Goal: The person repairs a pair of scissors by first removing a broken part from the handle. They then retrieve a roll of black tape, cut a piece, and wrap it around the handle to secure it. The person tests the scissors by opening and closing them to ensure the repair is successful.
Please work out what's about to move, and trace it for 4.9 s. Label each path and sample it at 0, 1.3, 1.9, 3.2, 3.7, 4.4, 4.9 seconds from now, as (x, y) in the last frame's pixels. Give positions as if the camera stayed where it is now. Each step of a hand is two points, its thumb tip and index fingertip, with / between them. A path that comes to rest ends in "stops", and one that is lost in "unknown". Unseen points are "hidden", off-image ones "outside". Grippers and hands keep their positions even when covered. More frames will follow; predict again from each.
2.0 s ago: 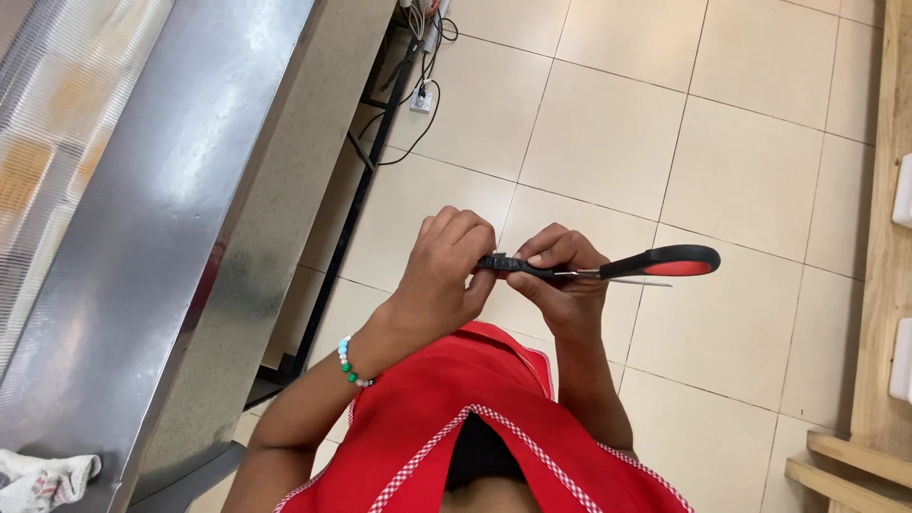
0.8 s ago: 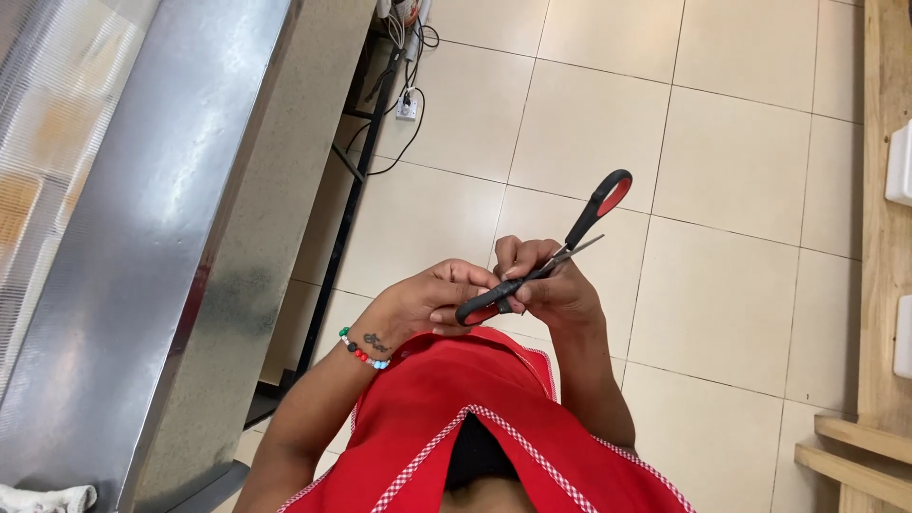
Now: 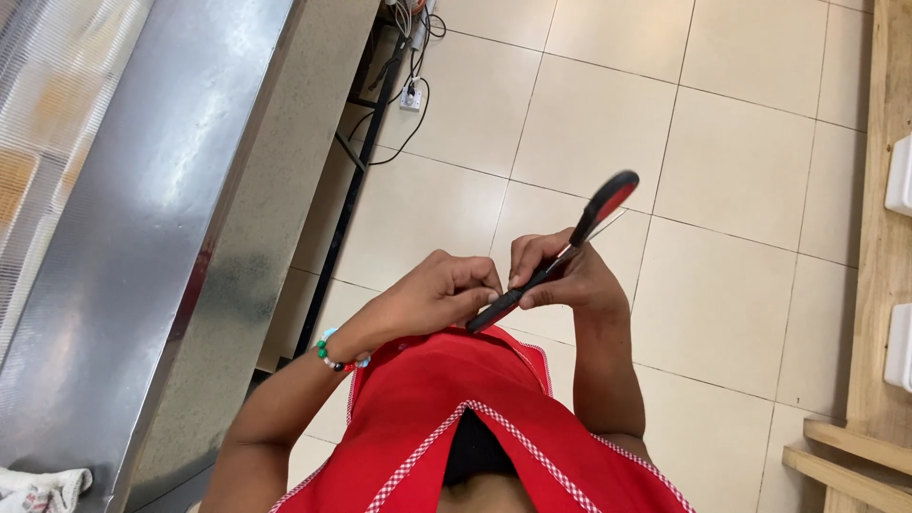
black and red scissors: (559, 261) (556, 272) (551, 269) (549, 250) (570, 242) (562, 250) (586, 245)
long crumpled black tape strip: (507, 299) (483, 273) (486, 260) (498, 296) (532, 299) (487, 230) (477, 261)
left hand: (495, 299)/(499, 307) (482, 302)/(477, 207) (465, 257)/(491, 224) (480, 298)/(496, 297) (510, 315)/(517, 312) (484, 252)/(476, 253) (458, 276)/(450, 233)
right hand: (521, 309)/(520, 287) (489, 279)/(506, 264) (485, 268)/(494, 253) (521, 288)/(512, 274) (537, 289)/(531, 273) (508, 228)/(514, 221) (545, 242)/(545, 234)

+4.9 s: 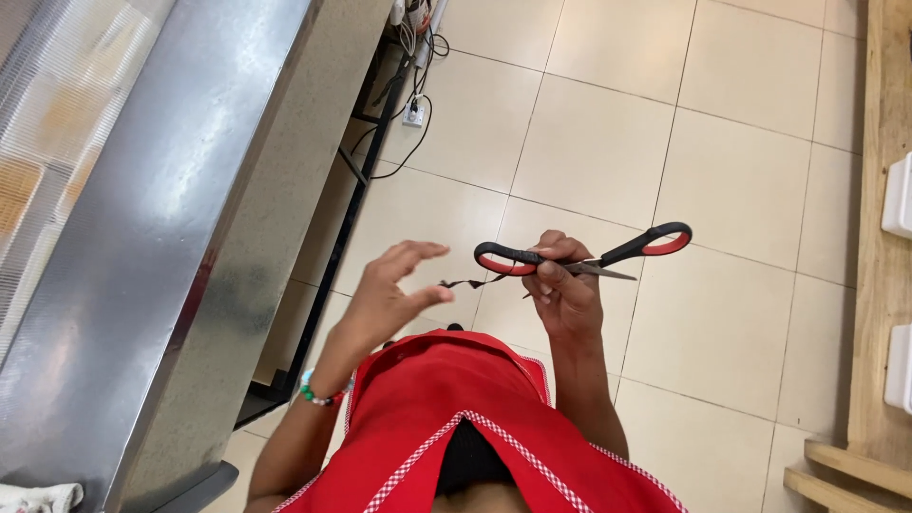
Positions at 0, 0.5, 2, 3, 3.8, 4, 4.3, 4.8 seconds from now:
black and red scissors: (583, 266) (552, 261) (616, 281) (513, 259) (498, 237) (506, 258) (486, 301) (515, 232)
long crumpled black tape strip: (475, 282) (522, 314) (402, 248) (171, 212) stops
left hand: (456, 296)/(448, 252) (506, 297)/(510, 287) (392, 220)/(397, 241) (438, 282)/(436, 254) (423, 248)/(432, 255) (428, 237)/(436, 244) (423, 250)/(432, 260) (431, 239)/(442, 255)
right hand: (542, 263)/(543, 255) (536, 268)/(531, 264) (554, 265)/(565, 256) (461, 272)/(473, 254) (484, 258)/(474, 241) (479, 272)/(477, 252) (497, 313)/(463, 284) (497, 235)/(486, 211)

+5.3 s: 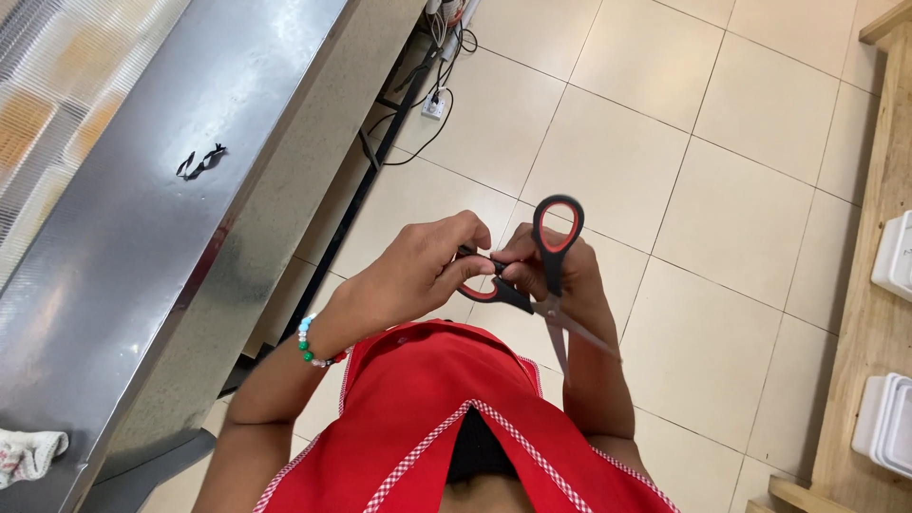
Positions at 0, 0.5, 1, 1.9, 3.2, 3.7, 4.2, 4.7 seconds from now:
black and red scissors: (550, 309) (522, 332) (531, 341) (474, 232) (440, 299) (450, 298) (464, 305) (458, 307)
left hand: (486, 259)/(483, 249) (477, 278)/(477, 268) (455, 291)/(449, 295) (432, 211)/(440, 221) (443, 213)/(451, 224) (448, 242)/(461, 223) (467, 273)/(473, 242) (460, 284)/(465, 242)
right hand: (501, 271)/(498, 258) (486, 281)/(498, 285) (491, 298)/(512, 309) (491, 246)/(497, 232) (446, 267)/(449, 272) (467, 261)/(466, 257) (484, 254)/(476, 253) (465, 273)/(471, 245)

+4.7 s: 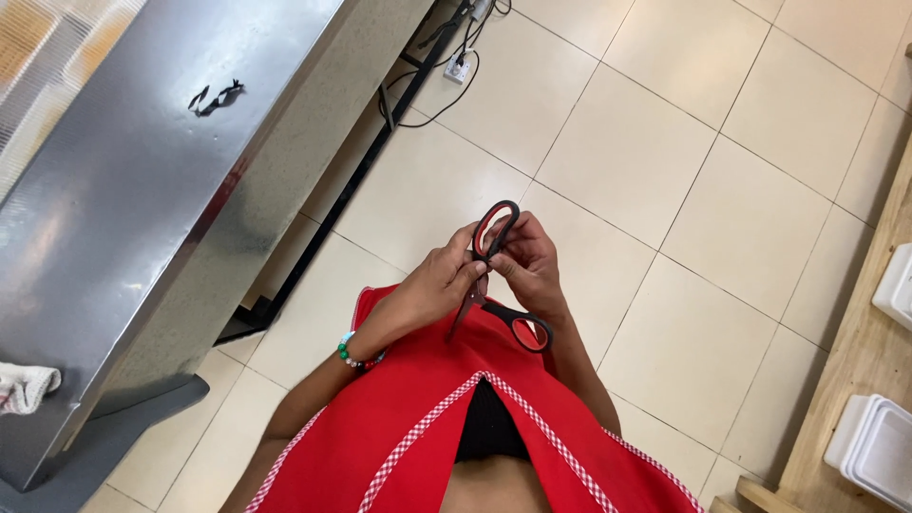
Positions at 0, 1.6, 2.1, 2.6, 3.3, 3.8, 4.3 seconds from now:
black and red scissors: (477, 292) outside outside outside outside hidden hidden
left hand: (483, 269)/(493, 225) outside outside outside outside unknown
right hand: (488, 258)/(497, 228) outside outside outside outside outside outside

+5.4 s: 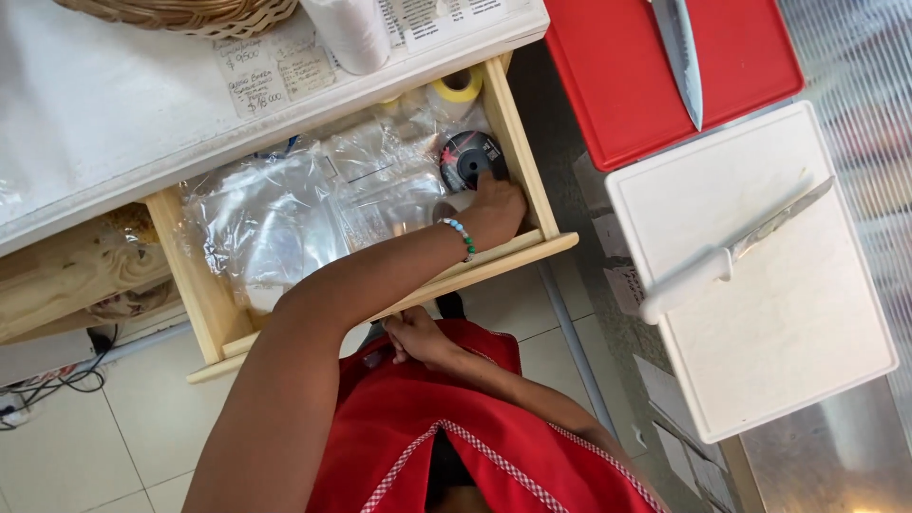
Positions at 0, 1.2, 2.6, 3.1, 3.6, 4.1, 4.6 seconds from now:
wooden drawer: (382, 302) (350, 145) stops
roll of black tape: (472, 161) (160, 321) (82, 403) (115, 434) (87, 456) (156, 307) (234, 275)
short piece of black tape: hidden hidden hidden hidden hidden (45, 483) outside
left hand: (525, 212)/(513, 207) (66, 390)/(55, 368) (89, 426)/(81, 406) (95, 445)/(88, 464) (73, 485)/outside (71, 496)/outside outside
right hand: (387, 323)/(388, 344) (157, 316)/(156, 314) (49, 404)/(40, 382) (120, 471)/(125, 438) (104, 479)/(133, 446) (169, 356)/(170, 303) (231, 240)/(254, 285)

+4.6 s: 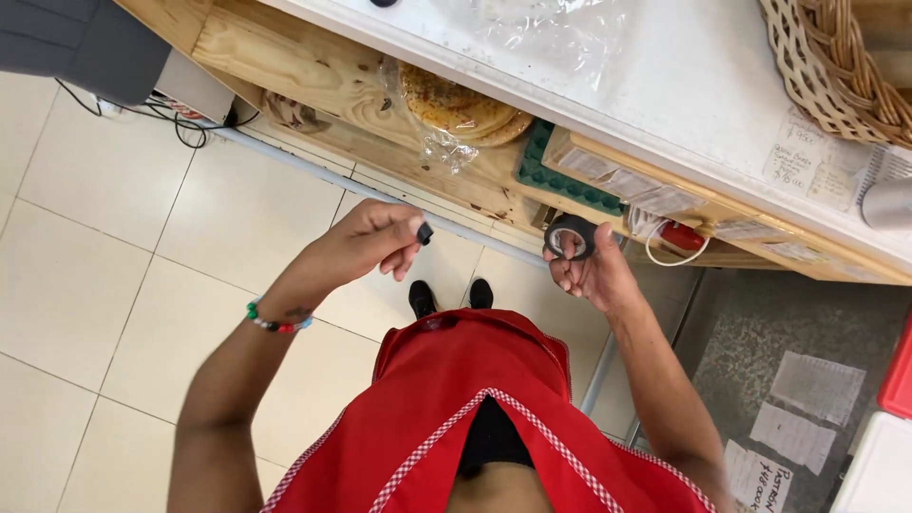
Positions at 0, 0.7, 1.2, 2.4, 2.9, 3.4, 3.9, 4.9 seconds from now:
roll of black tape: (570, 238) (687, 262) (620, 240) (559, 265) stops
short piece of black tape: (425, 232) (639, 116) (666, 119) stops
left hand: (423, 223)/(407, 263) (651, 120)/(610, 74) (602, 258)/(605, 244) (537, 272)/(555, 284) (536, 276)/(557, 285) (532, 278)/(551, 287) (533, 274)/(552, 288) (533, 263)/(540, 266)
right hand: (612, 221)/(567, 254) (657, 255)/(666, 255) (591, 249)/(611, 232) (537, 282)/(580, 257) stops

